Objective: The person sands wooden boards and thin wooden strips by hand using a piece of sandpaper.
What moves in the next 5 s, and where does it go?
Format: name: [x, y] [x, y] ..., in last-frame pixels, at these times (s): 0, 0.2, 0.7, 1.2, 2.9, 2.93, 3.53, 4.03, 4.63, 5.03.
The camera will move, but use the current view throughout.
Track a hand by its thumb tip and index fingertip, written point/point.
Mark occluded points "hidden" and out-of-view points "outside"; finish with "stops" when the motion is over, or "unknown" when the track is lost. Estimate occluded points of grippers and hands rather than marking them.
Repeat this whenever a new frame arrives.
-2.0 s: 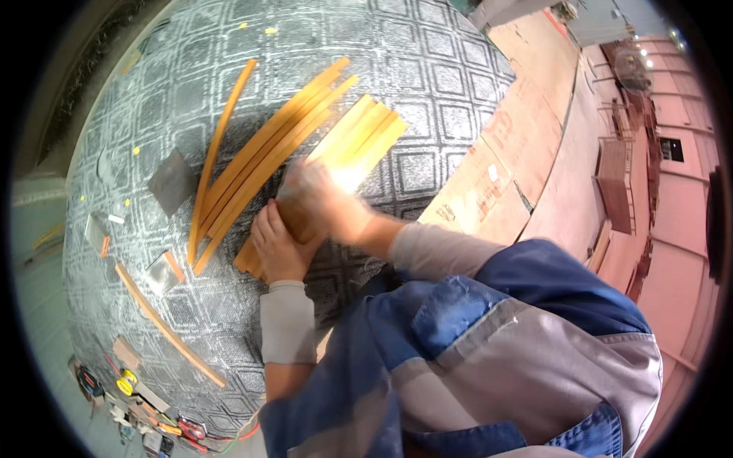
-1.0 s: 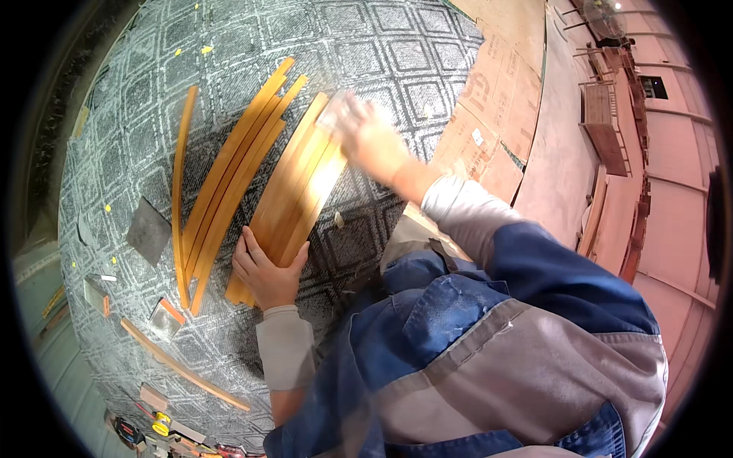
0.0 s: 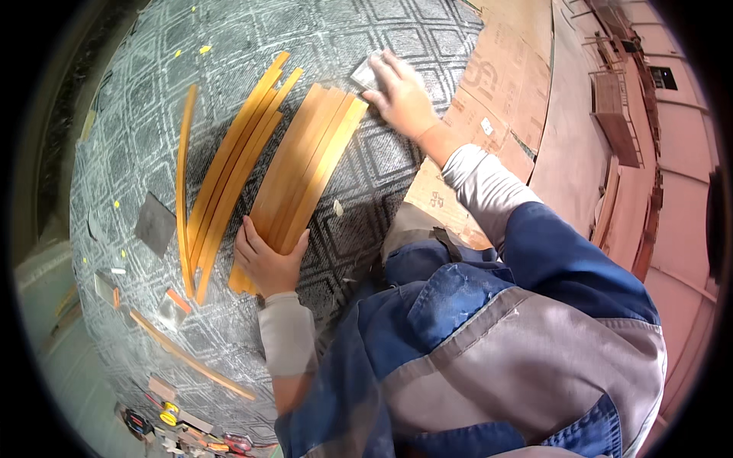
grey sandpaper block: [369, 73] [390, 72] [382, 68] [327, 121] [292, 169] [295, 167] [297, 154] [288, 208] [289, 166] [265, 201]
bunch of wooden strips: [298, 177] [296, 179] [296, 179] [292, 181] [289, 185] [288, 188] [287, 190] [292, 184] [287, 199] [290, 188]
left hand: [303, 232]/[245, 216] [298, 228]/[245, 214] [306, 223]/[246, 212] [301, 222]/[241, 211] [304, 224]/[242, 212] [305, 224]/[241, 213] [306, 221]/[244, 209] [281, 234]/[243, 226] [308, 161]/[278, 158] [275, 196]/[246, 201]
right hand: [363, 96]/[368, 60] [351, 111]/[361, 74] [363, 97]/[383, 62] [326, 146]/[323, 119] [314, 178]/[291, 159] [313, 180]/[288, 164] [299, 175]/[288, 151] [300, 144]/[287, 136] [298, 132]/[292, 131] [291, 129]/[290, 126]

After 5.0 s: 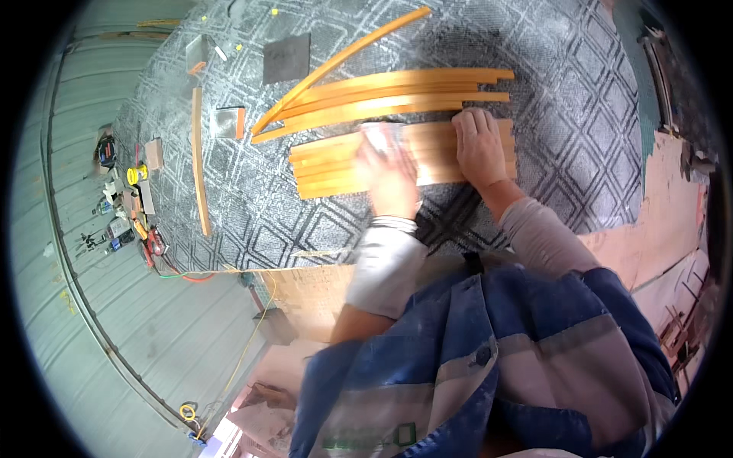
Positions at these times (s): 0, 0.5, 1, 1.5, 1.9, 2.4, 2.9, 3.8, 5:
grey sandpaper block: [381, 141] [374, 155] [292, 161] [295, 167] [295, 172] [325, 172] [351, 177] [401, 179] [325, 204]
left hand: [391, 146]/[369, 124] [389, 165]/[367, 140] [305, 162]/[283, 153] [308, 168]/[286, 158] [311, 172]/[290, 160] [349, 174]/[327, 156] [365, 184]/[345, 166] [411, 191]/[394, 166] [344, 207]/[321, 192]

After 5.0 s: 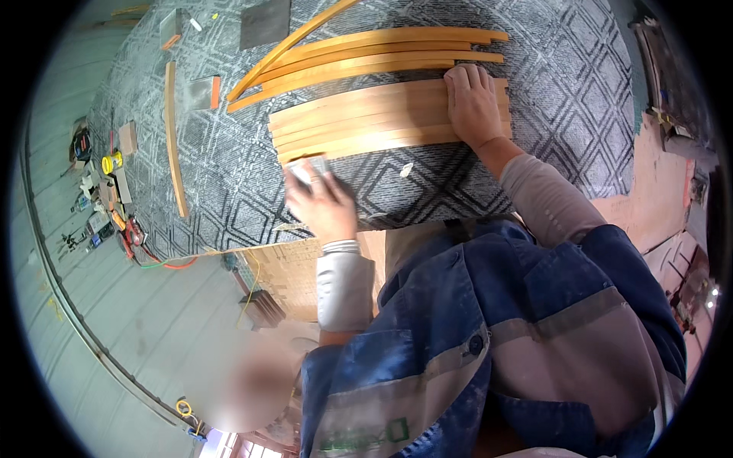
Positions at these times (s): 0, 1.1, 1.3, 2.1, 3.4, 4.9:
grey sandpaper block: [307, 172] [383, 119] [270, 136] [235, 172] [248, 176] [248, 176]
bunch of wooden strips: [389, 116] [392, 115] [390, 118] [387, 120] [443, 108] [443, 108]
thin wooden strip: hidden hidden hidden hidden [214, 188] [166, 167]
left hand: [327, 174]/[302, 159] [405, 133]/[385, 103] [282, 138]/[258, 129] [250, 173]/[220, 171] [213, 240]/[207, 234] [178, 226]/[175, 227]
right hand: [449, 80]/[451, 76] [448, 78]/[450, 76] [449, 81]/[450, 79] [434, 92]/[439, 80] [219, 174]/[207, 170] [122, 106]/[118, 105]

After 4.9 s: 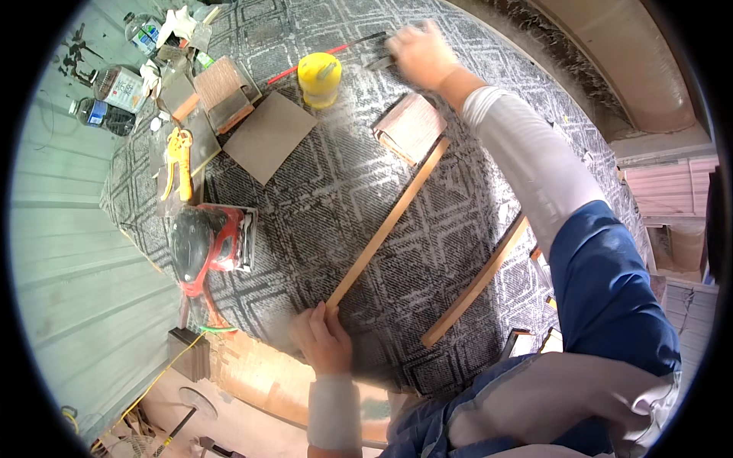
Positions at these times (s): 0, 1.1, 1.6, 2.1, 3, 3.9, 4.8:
thin wooden strip: [389, 222] [371, 242] [369, 245] [369, 248] [365, 252] [368, 249] [370, 220]
small dark scraper blade: [381, 62] [346, 292] [351, 264] [351, 268] [347, 276] [332, 306] [443, 281]
left hand: [331, 310]/[321, 304] [324, 311]/[316, 307] [324, 310]/[316, 308] [325, 309]/[318, 308] [324, 311]/[318, 310] [323, 311]/[316, 310] [308, 308]/[303, 305]
right hand: [402, 57]/[398, 45] [349, 303]/[341, 293] [357, 278]/[351, 264] [355, 282]/[349, 268] [350, 291]/[340, 279] [340, 309]/[328, 301] [442, 309]/[442, 283]

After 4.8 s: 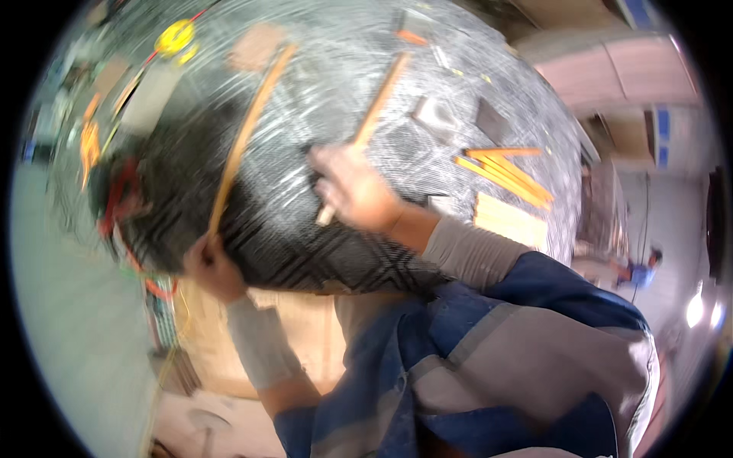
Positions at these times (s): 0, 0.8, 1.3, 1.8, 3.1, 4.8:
bunch of wooden strips: [511, 222] [527, 227] [522, 226] [521, 232] [498, 252] [487, 257]
thin wooden strip: [244, 135] [513, 214] [502, 209] hidden hidden hidden
left hand: [213, 237]/[208, 236] [479, 201]/[479, 196] [465, 191]/[465, 187] [476, 247]/[491, 201] [460, 239]/[456, 230] [455, 255]/[453, 237]
right hand: [324, 184]/[314, 157] [525, 222]/[526, 213] [516, 217]/[517, 209] [506, 253]/[518, 217] [511, 243]/[509, 230] [513, 254]/[512, 240]

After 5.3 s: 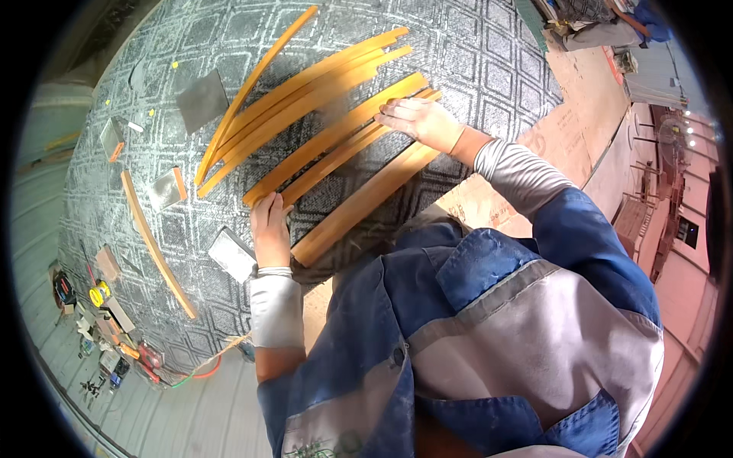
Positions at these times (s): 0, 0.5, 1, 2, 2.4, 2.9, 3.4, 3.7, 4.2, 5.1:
bunch of wooden strips: [366, 199] [366, 199] [366, 199] [366, 199] [366, 199] [366, 199] [366, 199] [366, 199] [366, 199] [333, 139]
thin wooden strip: hidden hidden hidden [367, 188] [361, 181] [347, 147] [346, 149] [346, 149] [346, 149] hidden
thin wooden strip: hidden hidden hidden hidden [370, 196] [370, 196] [375, 197] [361, 169] [351, 162] [349, 165]
thin wooden strip: hidden hidden hidden hidden [378, 204] [378, 204] [378, 204] [378, 204] [381, 202] [356, 174]
left hand: [281, 209]/[279, 195] [281, 226]/[287, 203] [288, 222]/[292, 208] [327, 240]/[309, 230] [313, 228]/[302, 221] [297, 212]/[287, 202] [328, 234]/[320, 228] [313, 210]/[307, 206] [333, 244]/[327, 237] [315, 211]/[286, 189]
right hand: [400, 128]/[381, 117] [415, 133]/[386, 128] [404, 141]/[389, 130] [425, 158]/[414, 140] [419, 144]/[411, 133] [401, 140]/[401, 128] [420, 163]/[417, 151] [411, 146]/[409, 138] [420, 182]/[414, 172] [398, 159]/[392, 141]

